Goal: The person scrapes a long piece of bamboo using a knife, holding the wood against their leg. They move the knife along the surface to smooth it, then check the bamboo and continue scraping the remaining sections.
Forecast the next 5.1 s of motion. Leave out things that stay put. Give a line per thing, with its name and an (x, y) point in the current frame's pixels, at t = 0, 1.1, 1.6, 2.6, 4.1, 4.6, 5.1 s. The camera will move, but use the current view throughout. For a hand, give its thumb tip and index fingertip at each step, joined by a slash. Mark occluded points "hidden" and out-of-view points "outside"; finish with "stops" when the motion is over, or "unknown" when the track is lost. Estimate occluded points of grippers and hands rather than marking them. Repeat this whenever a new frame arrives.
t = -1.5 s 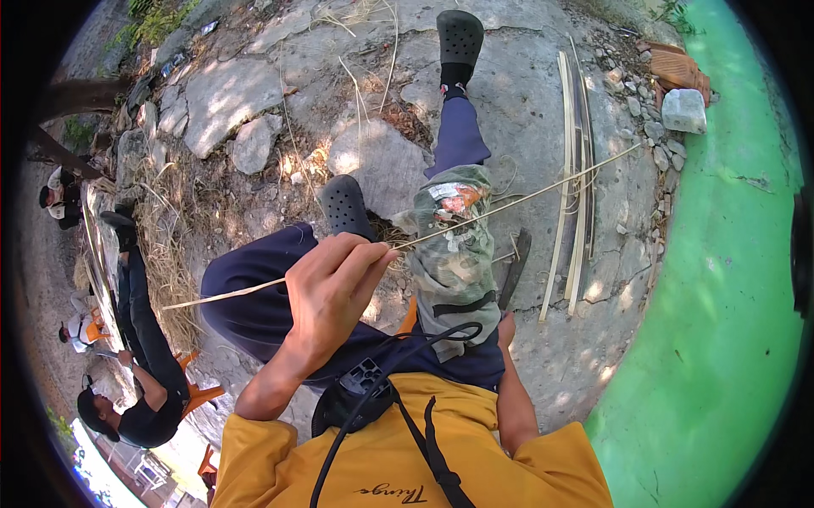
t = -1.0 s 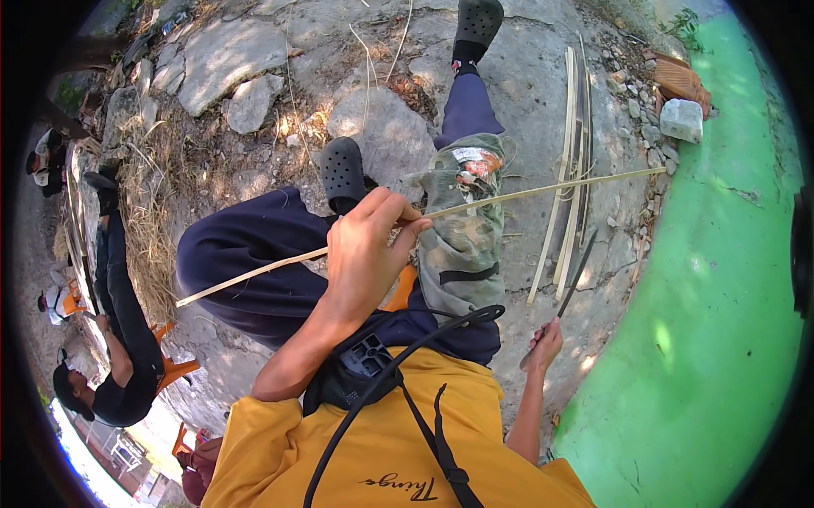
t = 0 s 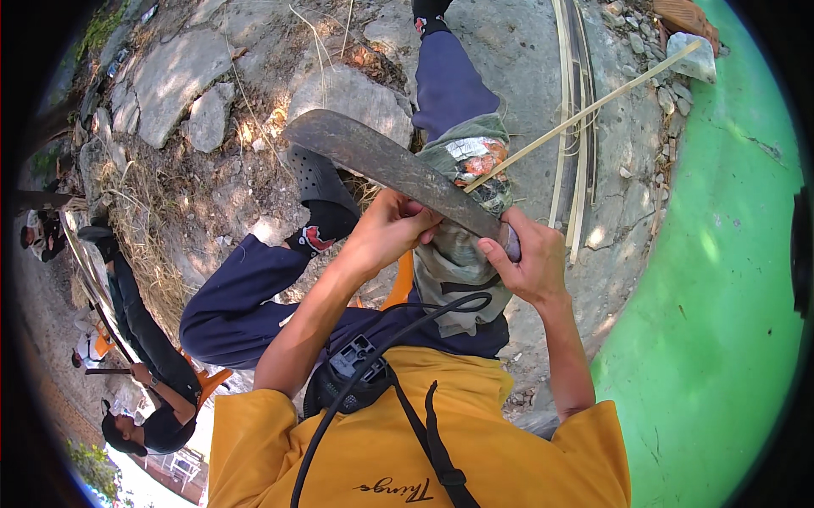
long thin bamboo strip: (468, 189) (463, 185) (423, 202) (444, 207) (436, 215) (418, 229) (436, 216)
large dark-bladed knife: (407, 174) (408, 173) (405, 165) (409, 156) (401, 162) (413, 148) (407, 154)
left hand: (441, 211)/(443, 211) (434, 207)/(422, 219) (383, 233)/(377, 244) (435, 209)/(432, 234) (425, 216)/(417, 245) (401, 240)/(391, 267) (426, 217)/(419, 245)
right hand: (477, 239)/(504, 227) (461, 225)/(497, 219) (454, 221)/(492, 217) (459, 216)/(489, 216) (450, 214)/(480, 211) (455, 210)/(480, 210) (455, 217)/(483, 214)

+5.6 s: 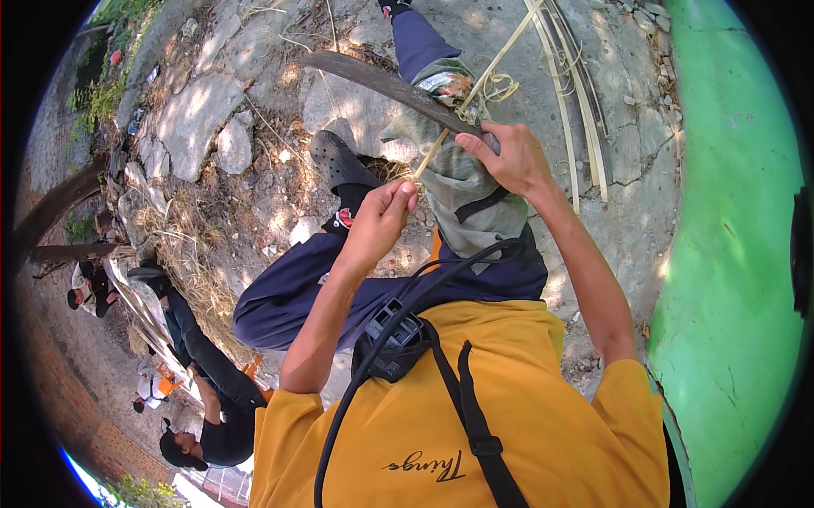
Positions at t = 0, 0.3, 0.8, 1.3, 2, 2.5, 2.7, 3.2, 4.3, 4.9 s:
long thin bamboo strip: (422, 166) (422, 173) (432, 157) (439, 144) (421, 179) (409, 199) (421, 174) (398, 220) (410, 202) (391, 226)
large dark-bladed knife: (407, 94) (407, 96) (405, 99) (403, 108) (405, 100) (403, 99) (394, 111) (406, 103) (391, 126) (401, 106)
left hand: (412, 180)/(409, 206) (411, 182)/(410, 209) (422, 158)/(425, 172) (438, 137)/(443, 159) (415, 177)/(419, 200) (403, 201)/(406, 226) (413, 178)/(416, 201) (388, 214)/(392, 238) (406, 201)/(408, 224) (389, 225)/(390, 248)
right hand: (456, 138)/(484, 146) (460, 136)/(486, 144) (456, 138)/(481, 145) (454, 142)/(484, 147) (455, 141)/(480, 143) (455, 145)/(476, 138) (446, 149)/(483, 149) (456, 136)/(484, 144) (443, 153)/(478, 152) (453, 147)/(486, 147)

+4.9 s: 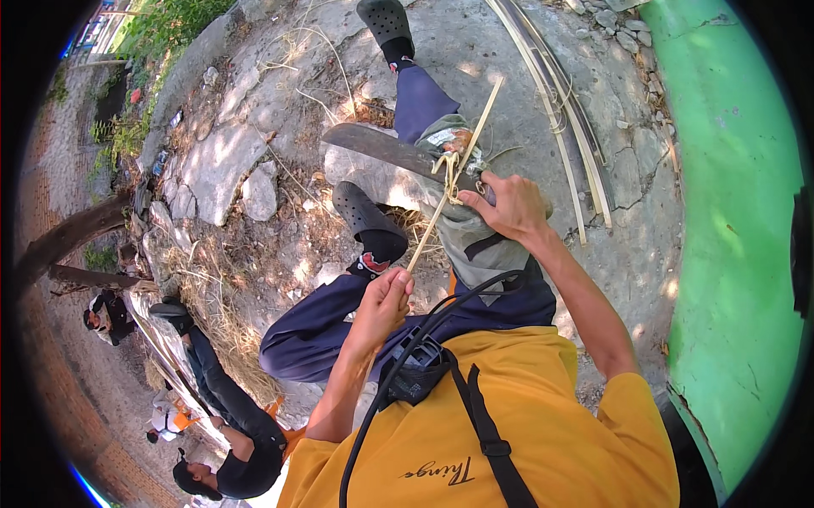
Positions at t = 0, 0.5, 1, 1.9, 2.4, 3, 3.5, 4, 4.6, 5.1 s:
long thin bamboo strip: (410, 268) (421, 255) (412, 253) (405, 266) (425, 249) (443, 245) (453, 248) (435, 260) (425, 286) (424, 285)
large dark-bladed knife: (413, 160) (404, 177) (405, 179) (420, 152) (422, 149) (440, 141) (451, 135) (426, 166) (428, 151) (428, 152)
left hand: (408, 267)/(410, 288) (417, 251)/(420, 271) (403, 260)/(406, 282) (401, 263)/(401, 272) (442, 225)/(450, 246) (463, 211)/(468, 243) (471, 210)/(469, 243) (459, 216)/(455, 247) (441, 260)/(435, 293) (444, 252)/(437, 284)
right hand: (460, 195)/(491, 192) (456, 202)/(484, 195) (452, 209)/(478, 196) (464, 190)/(493, 187) (469, 190)/(497, 187) (480, 180)/(502, 175) (487, 176)/(505, 173) (473, 193)/(499, 187) (473, 191)/(496, 187) (471, 189)/(490, 182)

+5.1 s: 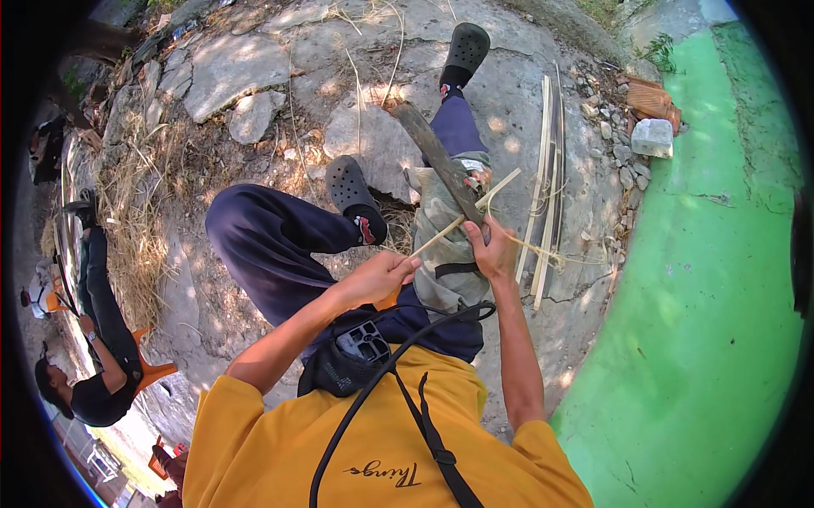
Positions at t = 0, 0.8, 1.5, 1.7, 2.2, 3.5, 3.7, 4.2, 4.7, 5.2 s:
long thin bamboo strip: (388, 274) (371, 285) (348, 307) (333, 315) (326, 279) (369, 267) (368, 269) (397, 248) (405, 241) (421, 240)
large dark-bladed knife: (445, 168) (444, 167) (462, 162) (470, 161) (520, 173) (494, 169) (494, 175) (512, 194) (505, 200) (477, 200)
left hand: (422, 254)/(400, 280) (408, 268)/(381, 292) (394, 279)/(369, 303) (360, 297)/(338, 324) (331, 276)/(311, 305) (367, 270)/(362, 267) (363, 274)/(361, 275) (389, 249)/(388, 250) (407, 239)/(405, 239) (422, 238)/(419, 235)
right hand: (465, 216)/(477, 219) (466, 216)/(473, 214) (477, 213)/(484, 217) (478, 206)/(482, 215) (512, 220)/(498, 237) (472, 234)/(485, 242) (474, 243)/(486, 250) (485, 257)/(493, 267) (480, 263)/(491, 270) (468, 265)/(486, 266)

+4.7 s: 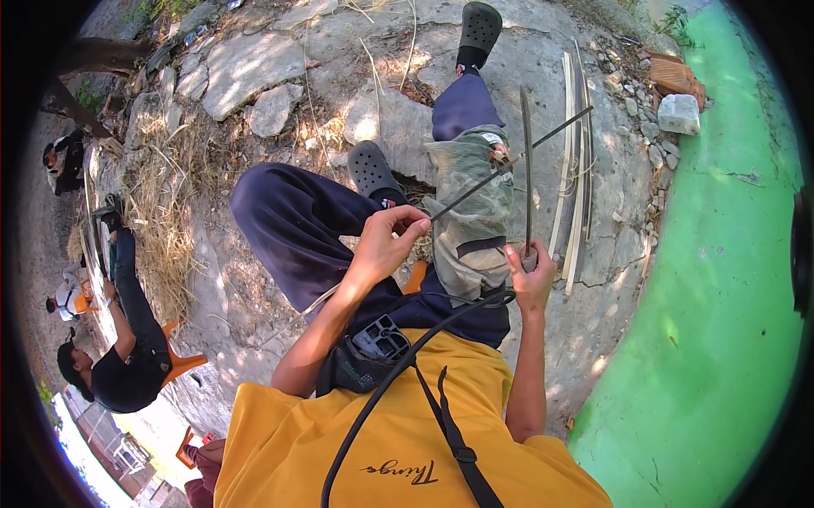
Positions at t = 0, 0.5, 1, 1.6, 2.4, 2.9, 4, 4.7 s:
long thin bamboo strip: (426, 222) (444, 221) (439, 223) (419, 230) (458, 218) (457, 216) (456, 218) (450, 220)
large dark-bladed knife: (529, 178) (500, 178) (477, 177) (492, 178) (458, 183) (454, 186) (446, 183) (449, 175)
left hand: (428, 220)/(426, 220) (444, 219)/(441, 216) (439, 226)/(433, 218) (400, 245)/(395, 245) (454, 223)/(447, 220) (448, 222)/(436, 226) (459, 217)/(447, 236) (449, 221)/(437, 240)
right hand: (506, 244)/(518, 252) (494, 247)/(513, 247) (487, 239)/(502, 239) (496, 241)/(505, 242) (482, 233)/(496, 234) (480, 232)/(494, 235) (475, 223)/(492, 236) (473, 220)/(491, 234)

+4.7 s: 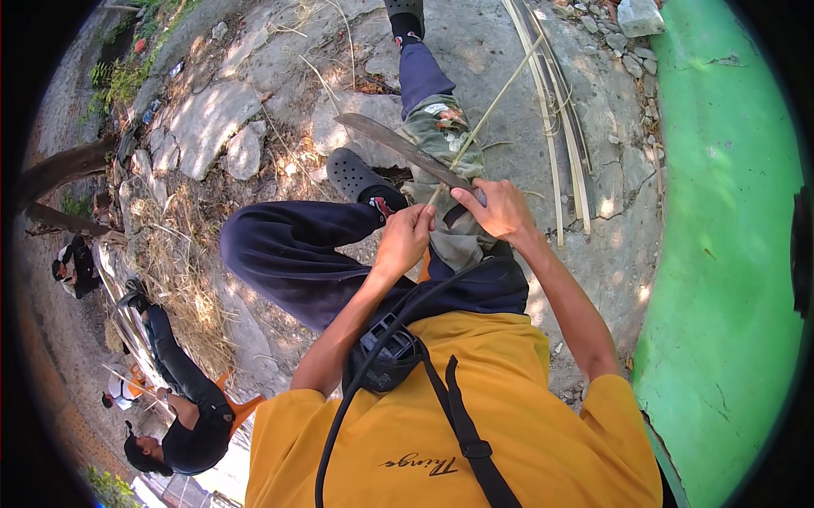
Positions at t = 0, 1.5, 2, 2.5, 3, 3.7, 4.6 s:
long thin bamboo strip: (432, 199) (408, 222) (417, 214) (430, 193) (433, 190) (420, 207) (419, 224)
large dark-bladed knife: (416, 156) (406, 161) (402, 172) (407, 163) (412, 161) (414, 160) (420, 158)
left hand: (431, 201)/(427, 223) (408, 226)/(402, 249) (409, 228)/(400, 241) (429, 194)/(423, 203) (435, 185)/(432, 193) (418, 206)/(413, 218) (417, 220)/(409, 230)

